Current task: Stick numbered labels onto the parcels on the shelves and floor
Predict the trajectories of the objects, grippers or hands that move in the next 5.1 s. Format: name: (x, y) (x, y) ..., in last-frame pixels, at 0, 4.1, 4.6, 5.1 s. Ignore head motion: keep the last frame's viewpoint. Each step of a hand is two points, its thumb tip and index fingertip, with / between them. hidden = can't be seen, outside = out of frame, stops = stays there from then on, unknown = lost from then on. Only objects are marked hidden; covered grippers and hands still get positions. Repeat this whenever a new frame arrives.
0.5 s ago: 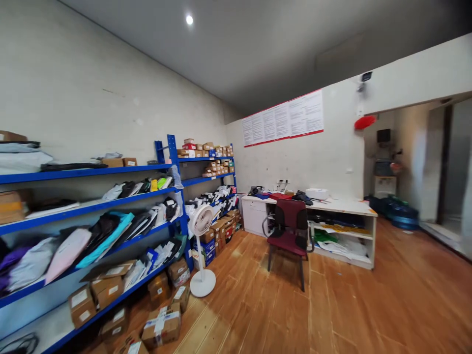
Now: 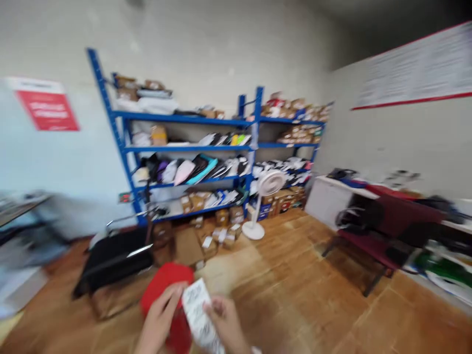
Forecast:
strip of white numbered labels: (201, 315) hidden hidden (300, 173)

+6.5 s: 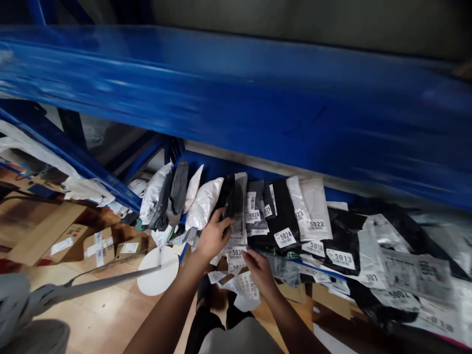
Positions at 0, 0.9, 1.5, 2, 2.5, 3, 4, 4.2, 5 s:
strip of white numbered labels: (240, 273) (237, 269) (238, 269) (240, 272) (234, 272) (242, 283) (245, 274) (248, 268) (220, 267)
left hand: (228, 226)/(236, 221) (234, 254)/(231, 251) (240, 246)/(237, 249) unknown
right hand: (242, 251)/(237, 250) (243, 249)/(240, 254) (241, 242)/(243, 250) (241, 240)/(242, 246) (245, 243)/(247, 241) (240, 239)/(235, 237) (241, 232)/(237, 225) (242, 228)/(244, 224) (225, 234)/(223, 231)

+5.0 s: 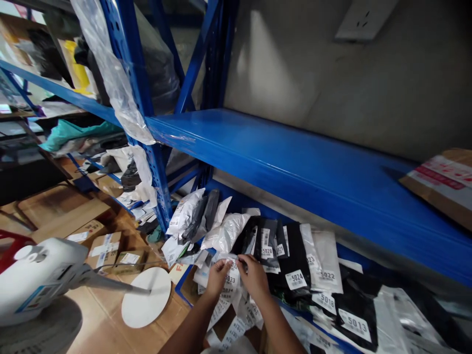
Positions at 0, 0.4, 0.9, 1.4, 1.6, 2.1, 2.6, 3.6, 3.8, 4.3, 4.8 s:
strip of white numbered labels: (230, 293) (232, 289) (229, 289) (228, 282) (227, 277) (223, 273) (222, 274) (227, 272) (226, 272) (227, 278) (214, 274)
right hand: (240, 261)/(237, 258) (240, 261)/(237, 261) (244, 263)/(238, 257) (238, 245)/(240, 250) (242, 250)/(244, 257) (245, 256)/(249, 261) (245, 256)/(249, 261) (237, 250)/(236, 251) (237, 250)/(235, 251) (239, 246)/(236, 247) (238, 242)/(236, 241)

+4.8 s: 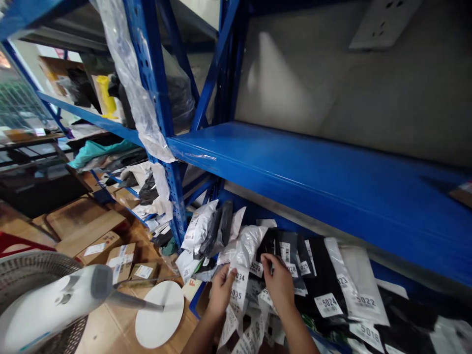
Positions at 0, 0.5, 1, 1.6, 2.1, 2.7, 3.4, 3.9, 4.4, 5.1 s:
strip of white numbered labels: (236, 295) (239, 287) (235, 295) (227, 285) (224, 274) (230, 263) (235, 263) (235, 264) (238, 278) (225, 263)
plump white plastic mailer: (243, 246) (243, 246) (243, 246) (253, 242) (258, 243) (258, 243) (257, 237) stops
left hand: (236, 267)/(238, 271) (241, 257)/(237, 268) (237, 265)/(236, 278) (232, 260)/(233, 267) (226, 259)/(227, 267) (231, 240)/(233, 253) (233, 237)/(234, 251) (235, 237)/(234, 249) (234, 239)/(234, 248) (221, 243)/(226, 249)
right hand: (258, 258)/(256, 256) (246, 253)/(245, 256) (249, 256)/(248, 257) (237, 239)/(241, 226) (241, 242)/(248, 222) (240, 242)/(248, 223) (235, 241)/(237, 240) (234, 232)/(234, 236) (235, 230)/(235, 232) (224, 231)/(222, 238)

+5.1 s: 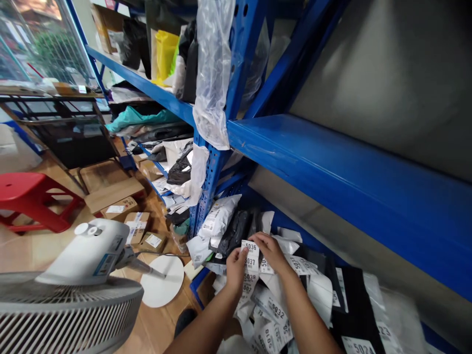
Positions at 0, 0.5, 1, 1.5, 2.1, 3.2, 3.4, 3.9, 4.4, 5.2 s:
strip of white numbered labels: (249, 269) (250, 271) (254, 272) (234, 274) (231, 276) (212, 242) (212, 243) (214, 243) (216, 253) (214, 269)
left hand: (248, 248)/(249, 253) (248, 242)/(250, 246) (254, 243)/(251, 255) (235, 258)/(238, 260) (231, 243)/(230, 254) (211, 228)/(211, 239) (212, 229)/(212, 239) (213, 226)/(218, 235) (221, 236)/(221, 241) (208, 244)/(211, 251)
right hand: (253, 236)/(248, 242) (251, 241)/(248, 237) (257, 236)/(254, 238) (261, 236)/(262, 235) (236, 243)/(236, 244) (227, 227)/(231, 232) (229, 230)/(233, 234) (224, 227)/(225, 224) (224, 224)/(224, 226) (237, 290)/(236, 285)

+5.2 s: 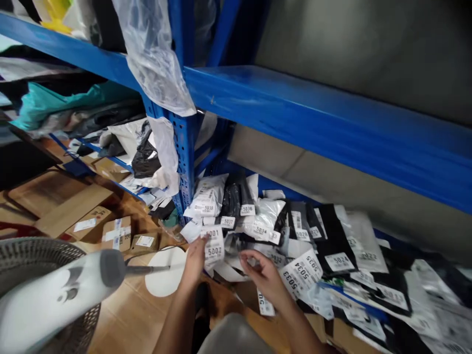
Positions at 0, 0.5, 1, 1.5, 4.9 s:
strip of white numbered labels: (214, 248) outside outside (276, 351) outside
left hand: (201, 228)/(206, 233) outside unknown
right hand: (241, 259)/(238, 255) outside outside (269, 332)/(265, 331) outside

